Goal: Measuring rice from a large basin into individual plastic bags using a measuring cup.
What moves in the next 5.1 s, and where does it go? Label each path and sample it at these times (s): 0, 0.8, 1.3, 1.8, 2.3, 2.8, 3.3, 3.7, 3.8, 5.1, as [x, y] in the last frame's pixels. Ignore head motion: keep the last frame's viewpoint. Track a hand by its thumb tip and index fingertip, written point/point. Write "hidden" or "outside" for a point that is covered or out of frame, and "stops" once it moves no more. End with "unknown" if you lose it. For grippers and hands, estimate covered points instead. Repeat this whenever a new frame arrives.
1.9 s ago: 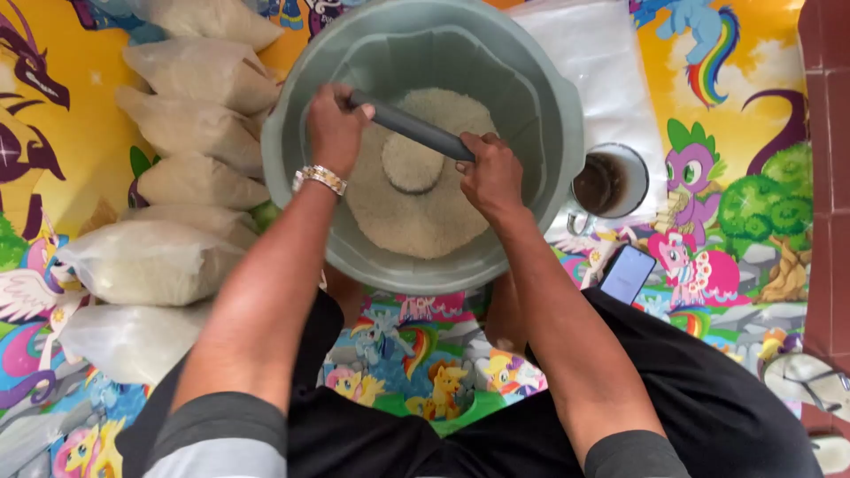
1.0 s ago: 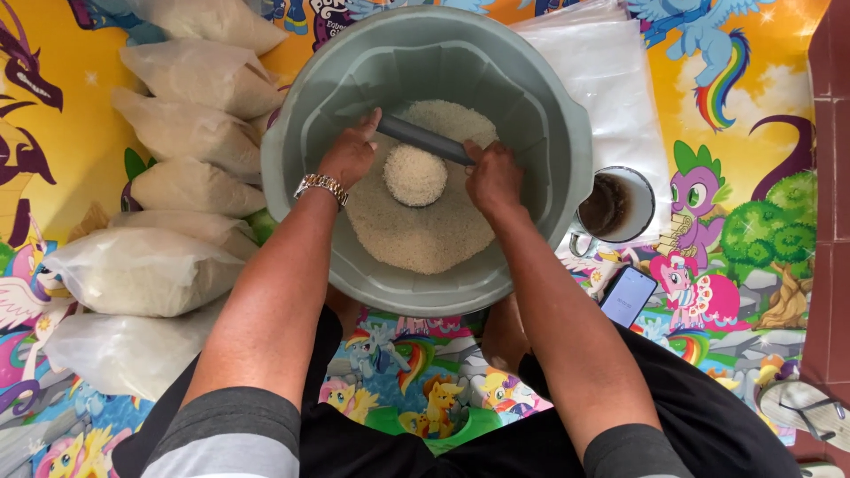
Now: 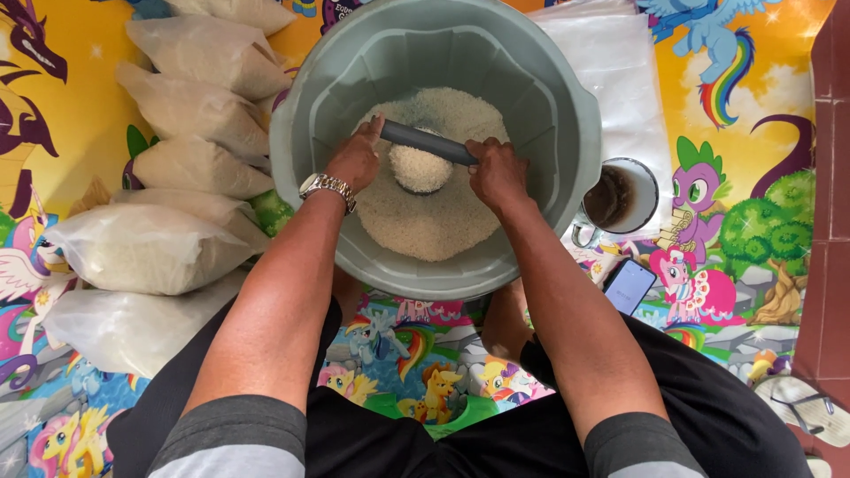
gray leveling pipe: [428, 142] [428, 149] [426, 154] [425, 153] [424, 158] [422, 162] stops
left hand: [378, 154]/[372, 119] [380, 154]/[374, 128] [376, 166]/[371, 137] [368, 167]/[374, 135] [373, 168]/[373, 142] [373, 166]/[370, 146] [376, 175]/[369, 150] [376, 177]/[373, 149] [379, 167]/[371, 149] [382, 189]/[374, 166]
right hand: [473, 173]/[466, 146] [471, 177]/[466, 157] [465, 180]/[476, 168] [465, 177]/[470, 166] [460, 180]/[473, 164] [458, 181]/[470, 167] [463, 181]/[473, 167] [462, 181]/[475, 167] [462, 185]/[475, 167] [478, 181]/[464, 161]

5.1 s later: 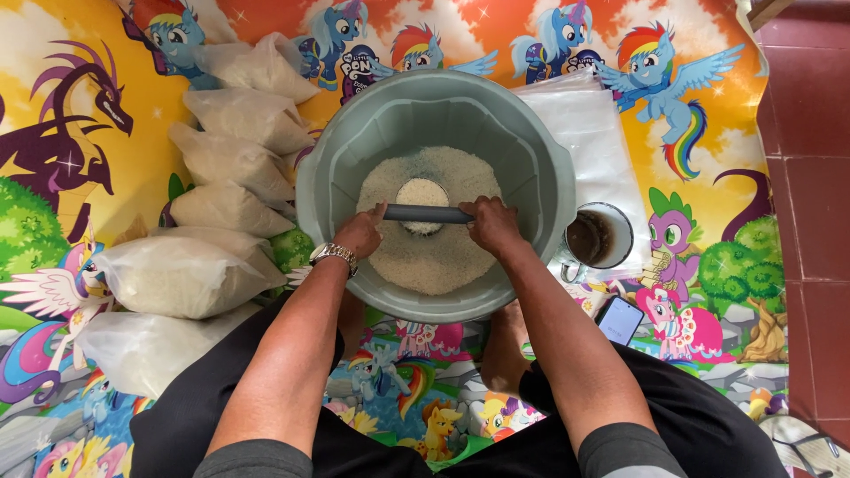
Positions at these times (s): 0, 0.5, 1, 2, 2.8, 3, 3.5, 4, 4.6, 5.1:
gray leveling pipe: [425, 214] [424, 214] [425, 234] [302, 285] [385, 308] [419, 321] stops
green patterned coffee mug: [596, 238] [596, 238] [596, 238] [596, 238] [586, 226] [565, 182] [582, 208] stops
translucent plastic bag: [588, 153] [588, 153] [588, 153] [588, 153] [588, 153] [588, 153] [588, 153] [579, 145] [635, 182] [736, 181]
left hand: [386, 232]/[379, 211] [383, 236]/[380, 214] [382, 231]/[382, 241] [250, 247]/[244, 242] [324, 271]/[310, 263] [321, 277]/[316, 266] [322, 285]/[315, 279] [319, 285]/[316, 280] [308, 276]/[305, 269] [323, 246]/[323, 235]
right hand: [474, 227]/[461, 208] [470, 225]/[461, 209] [464, 237]/[472, 220] [658, 160]/[660, 142] [559, 256]/[563, 265] [548, 227]/[545, 227] [573, 246]/[580, 226] [573, 240]/[571, 233] [666, 243]/[659, 230] [769, 137]/[769, 137]

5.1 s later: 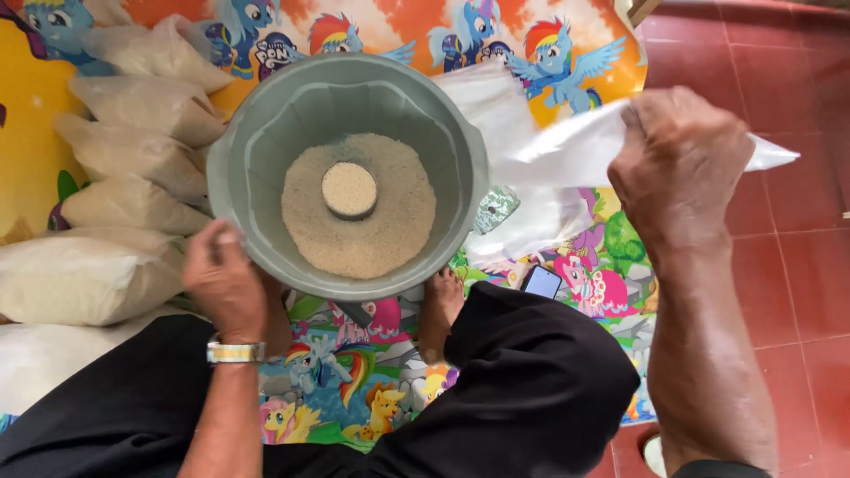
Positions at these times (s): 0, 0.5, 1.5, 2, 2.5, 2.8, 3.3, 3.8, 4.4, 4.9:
translucent plastic bag: [604, 146] [481, 127] [333, 146] [316, 221] [302, 229] [300, 223] [309, 246] [334, 235] [368, 178] [342, 202]
left hand: [228, 235]/[227, 223] [362, 222]/[370, 192] [293, 188]/[273, 189] [360, 193]/[332, 210] [371, 209]/[334, 217] [317, 191]/[315, 204] [230, 185]/[236, 185] [359, 244]/[360, 231] [269, 212]/[284, 184] [250, 254]/[238, 258]
right hand: [637, 111]/[637, 111] [617, 23]/[603, 20] [427, 92]/[422, 73] [337, 170]/[327, 173] [336, 179]/[329, 189] [333, 178]/[320, 185] [393, 169]/[378, 159] [382, 173]/[366, 158] [491, 144]/[485, 133] [399, 309]/[392, 293]

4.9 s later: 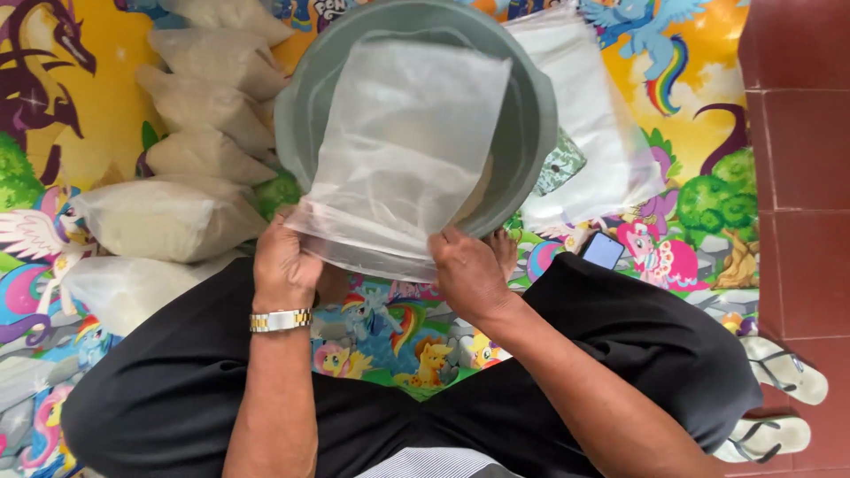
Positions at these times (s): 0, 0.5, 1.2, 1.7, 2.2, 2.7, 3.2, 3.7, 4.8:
translucent plastic bag: [402, 153] [408, 196] [414, 232] [403, 231] [431, 226] [414, 162] [399, 168] [395, 201] [395, 163]
left hand: [308, 207]/[297, 210] [372, 241]/[369, 223] [334, 201]/[374, 218] [285, 196]/[329, 205] [350, 214]/[372, 216] [349, 214]/[319, 141] [320, 212]/[326, 188] [309, 215]/[284, 150] [308, 201]/[305, 160]
right hand: [446, 273]/[441, 255] [470, 188]/[473, 173] [507, 163]/[484, 190] [501, 161]/[479, 178] [512, 199]/[503, 170] [494, 195]/[491, 153] [481, 218]/[479, 201] [462, 257]/[467, 211] [430, 231]/[470, 218]

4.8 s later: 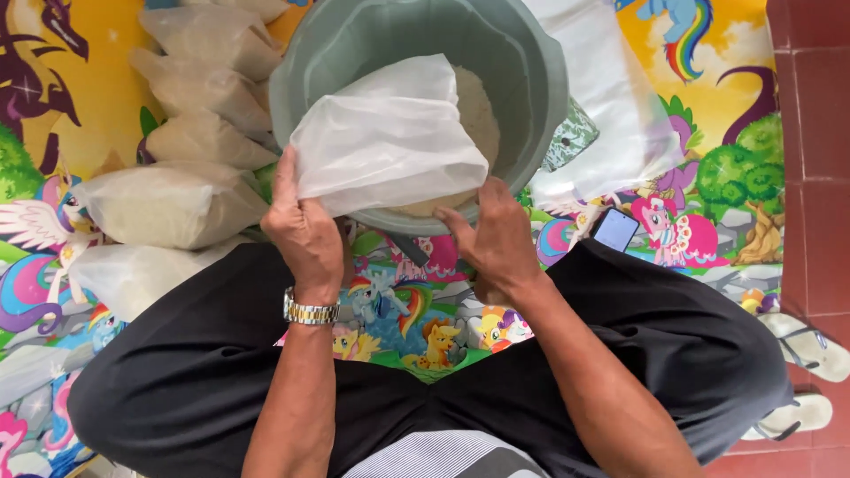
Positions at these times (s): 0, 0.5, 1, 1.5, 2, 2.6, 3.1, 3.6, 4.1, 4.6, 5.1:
metal measuring cup: [403, 117] [403, 117] [403, 117] [403, 117] [403, 117] [389, 91] [415, 60] [453, 184] [451, 199] [444, 200] [470, 235]
translucent plastic bag: [388, 139] [400, 165] [419, 69] [405, 34] [423, 26] [407, 32] outside [450, 68] [458, 83] [445, 83] [413, 117]
left hand: [298, 184]/[291, 140] [307, 196]/[313, 153] [337, 140]/[341, 123] [338, 90]/[335, 81] [362, 106]/[371, 95] [360, 92]/[367, 96] [382, 76]/[412, 84] [411, 163]/[427, 157] [421, 191]/[416, 167] [409, 175]/[406, 179] [448, 208]/[447, 194]
right hand: [428, 210]/[470, 195] [478, 198]/[459, 170] [490, 145]/[501, 119] [460, 91]/[458, 86] [448, 84]/[435, 81] [415, 86]/[419, 84] [472, 66]/[452, 63] [500, 162]/[477, 164] [496, 189]/[480, 181] [417, 220]/[487, 154] [465, 234]/[487, 160]

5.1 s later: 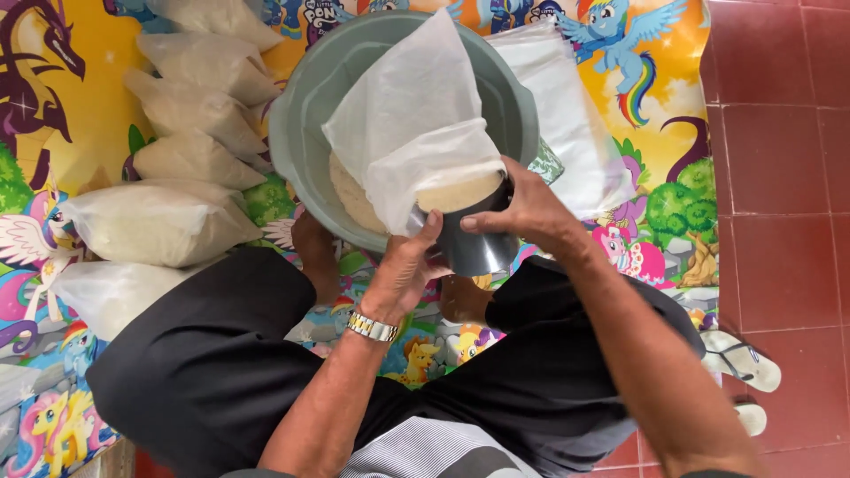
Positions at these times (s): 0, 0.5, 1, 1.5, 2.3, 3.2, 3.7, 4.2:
metal measuring cup: [469, 219] [448, 186] [445, 176] [436, 146] [442, 122] [472, 113] [484, 93] [494, 78]
translucent plastic bag: [412, 126] [394, 112] [390, 145] [388, 123] [374, 115] [406, 129] [415, 135] [423, 136]
left hand: [445, 202]/[438, 198] [409, 165]/[415, 170] [396, 156]/[418, 166] [390, 146]/[409, 150] [411, 127]/[421, 134] [424, 163]/[440, 168] [435, 169]/[441, 177] [441, 174]/[451, 181]
right hand: [455, 231]/[474, 168] [436, 193]/[450, 122] [430, 175]/[452, 99] [417, 141]/[448, 76] [443, 92]/[482, 118] [463, 90]/[502, 103] [473, 76]/[514, 84] [485, 68]/[522, 61]

